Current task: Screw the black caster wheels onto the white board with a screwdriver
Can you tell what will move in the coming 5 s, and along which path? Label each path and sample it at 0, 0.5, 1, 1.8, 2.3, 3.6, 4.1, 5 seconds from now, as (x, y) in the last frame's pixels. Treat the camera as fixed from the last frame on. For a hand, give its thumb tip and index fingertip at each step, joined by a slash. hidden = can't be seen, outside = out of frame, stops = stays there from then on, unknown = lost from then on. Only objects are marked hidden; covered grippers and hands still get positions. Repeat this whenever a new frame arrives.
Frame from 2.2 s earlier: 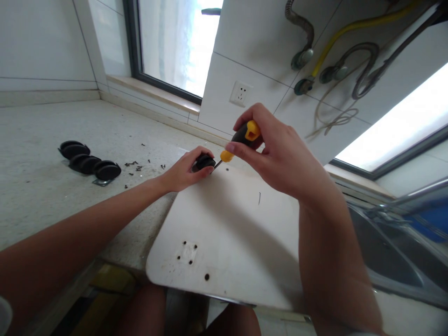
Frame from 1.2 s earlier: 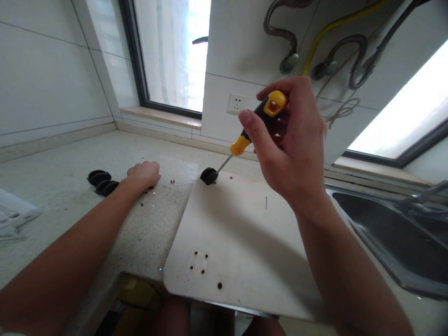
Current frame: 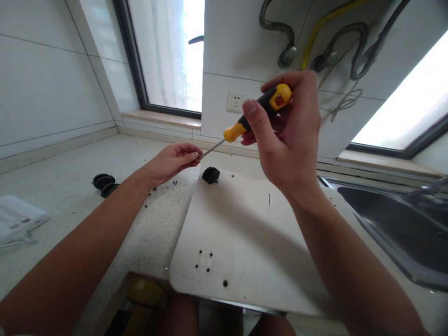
yellow and black screwdriver: (245, 122) (243, 122) (241, 125) (235, 109) (214, 126) (205, 135) stops
small dark screw: (199, 158) (201, 152) (200, 151) (202, 140) (196, 162) (190, 166) stops
left hand: (204, 156)/(201, 154) (202, 155)/(200, 150) (200, 152)/(199, 148) (231, 194)/(238, 182) (241, 195)/(240, 191) (242, 195)/(240, 194) stops
right hand: (244, 99)/(265, 96) (242, 102)/(264, 98) (236, 107)/(262, 106) (231, 94)/(245, 88) (210, 115)/(213, 106) (197, 117)/(206, 115) (196, 120)/(201, 116) (200, 124)/(204, 120)

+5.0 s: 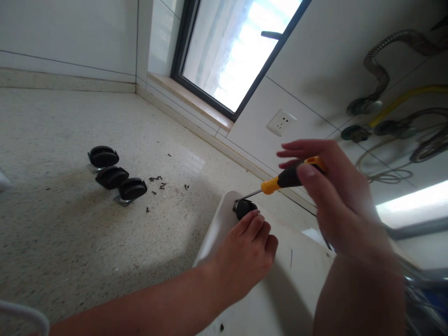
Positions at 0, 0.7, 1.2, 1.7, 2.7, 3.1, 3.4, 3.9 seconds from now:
yellow and black screwdriver: (281, 180) (281, 178) (281, 180) (283, 184) (286, 184) (347, 177) (400, 193) (409, 196)
black caster wheel: (245, 209) (245, 208) (245, 209) (245, 209) (244, 208) (261, 217) stops
left hand: (269, 245)/(264, 243) (270, 246)/(264, 241) (270, 245)/(264, 242) (269, 245)/(264, 243) (266, 243)/(263, 242) (253, 188)/(250, 186) (187, 179)/(188, 177) (203, 177)/(202, 179)
right hand: (287, 165)/(284, 155) (282, 164)/(289, 158) (283, 168)/(286, 157) (279, 167)/(293, 168) (280, 172)/(296, 168) (353, 150)/(367, 164) (418, 159)/(432, 177) (435, 164)/(443, 180)

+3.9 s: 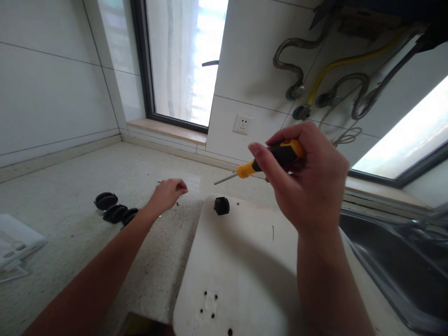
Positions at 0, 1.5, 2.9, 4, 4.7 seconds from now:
yellow and black screwdriver: (256, 165) (253, 158) (200, 182) (209, 188) (207, 190)
small dark screw: (187, 191) (202, 168) (189, 209) (193, 211) (190, 212)
left hand: (188, 191)/(188, 193) (201, 163)/(206, 162) (250, 243)/(254, 225) (249, 241)/(251, 230) (249, 242)/(252, 228)
right hand: (251, 147)/(272, 151) (260, 147)/(271, 145) (191, 184)/(193, 157) (205, 182)/(203, 163) (206, 187)/(197, 166)

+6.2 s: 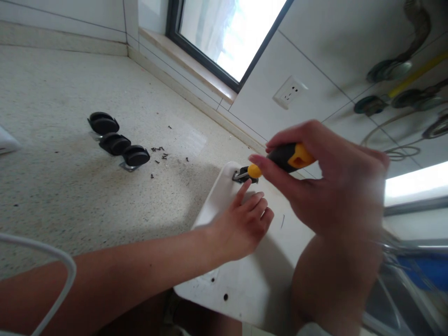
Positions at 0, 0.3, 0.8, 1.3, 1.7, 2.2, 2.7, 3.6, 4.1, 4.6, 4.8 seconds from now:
yellow and black screwdriver: (270, 161) (277, 164) (277, 167) (273, 161) (274, 164) (272, 159) (266, 156) hidden hidden outside outside
left hand: (261, 223)/(266, 212) (261, 223)/(265, 212) (261, 222)/(265, 213) (261, 222)/(265, 213) (261, 222)/(265, 213) (262, 223)/(266, 212) (261, 225)/(266, 213) (244, 150)/(238, 151) (171, 157)/(148, 135) (155, 163)/(130, 152) (145, 170)/(135, 156)
right hand: (257, 158)/(269, 147) (280, 176)/(280, 136) (275, 176)/(277, 142) (272, 167)/(280, 143) (270, 169)/(273, 144) (267, 168)/(271, 138) (248, 151)/(260, 139) unknown

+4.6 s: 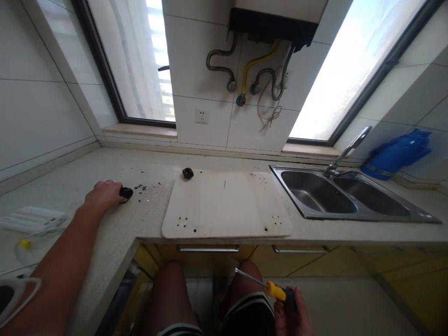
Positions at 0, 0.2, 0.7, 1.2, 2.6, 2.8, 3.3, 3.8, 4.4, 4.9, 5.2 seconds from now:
yellow and black screwdriver: (274, 290) (281, 294) (273, 292) (274, 293) (264, 293) (263, 291) (261, 290) (260, 291) (258, 291) (251, 288) (224, 281)
black caster wheel: (125, 193) (128, 193) (164, 192) (177, 203) (177, 202) (177, 203) (179, 205) (174, 204) (173, 213) (176, 216) (176, 219)
left hand: (137, 191)/(121, 192) (132, 196)/(124, 192) (166, 196)/(162, 190) (177, 207)/(175, 200) (179, 206)/(179, 198) (178, 206)/(179, 197) (184, 208)/(182, 200) (181, 205)/(183, 196) (184, 217)/(183, 204) (183, 224)/(188, 207) (177, 225)/(188, 208)
right hand: (295, 287)/(290, 288) (302, 292)/(296, 291) (293, 289)/(289, 288) (294, 290)/(289, 290) (282, 287)/(279, 288) (281, 285)/(279, 286) (278, 283)/(277, 285) (276, 284)/(275, 286) (275, 285)/(273, 287) (268, 283)/(268, 285) (235, 286)/(239, 278)

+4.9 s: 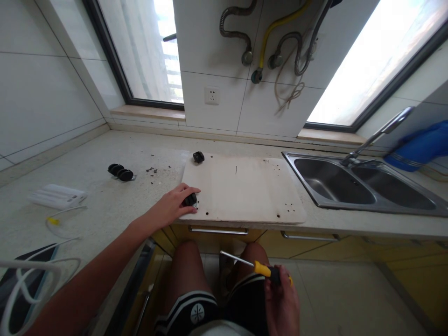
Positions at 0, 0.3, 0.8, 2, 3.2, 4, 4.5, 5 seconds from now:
yellow and black screwdriver: (261, 269) (237, 261) (224, 234) (196, 190) (199, 192) (199, 193) (205, 196) (219, 212)
black caster wheel: (190, 200) (190, 202) (186, 201) (174, 205) (174, 205) (174, 205) (179, 202) (184, 201)
small dark screw: hidden hidden hidden hidden hidden (153, 177) (199, 188) (201, 189)
left hand: (195, 207)/(200, 192) (190, 208)/(200, 192) (191, 206)/(203, 194) (168, 189)/(171, 179) (150, 183)/(152, 182) (153, 178)/(157, 179) (197, 190)/(202, 190) (199, 193)/(203, 191)
right hand: (279, 266)/(277, 267) (247, 266)/(251, 259) (229, 243)/(225, 236) (197, 189)/(201, 195) (198, 191)/(203, 197) (198, 191)/(203, 197) (202, 194)/(206, 200) (218, 211)/(222, 213)

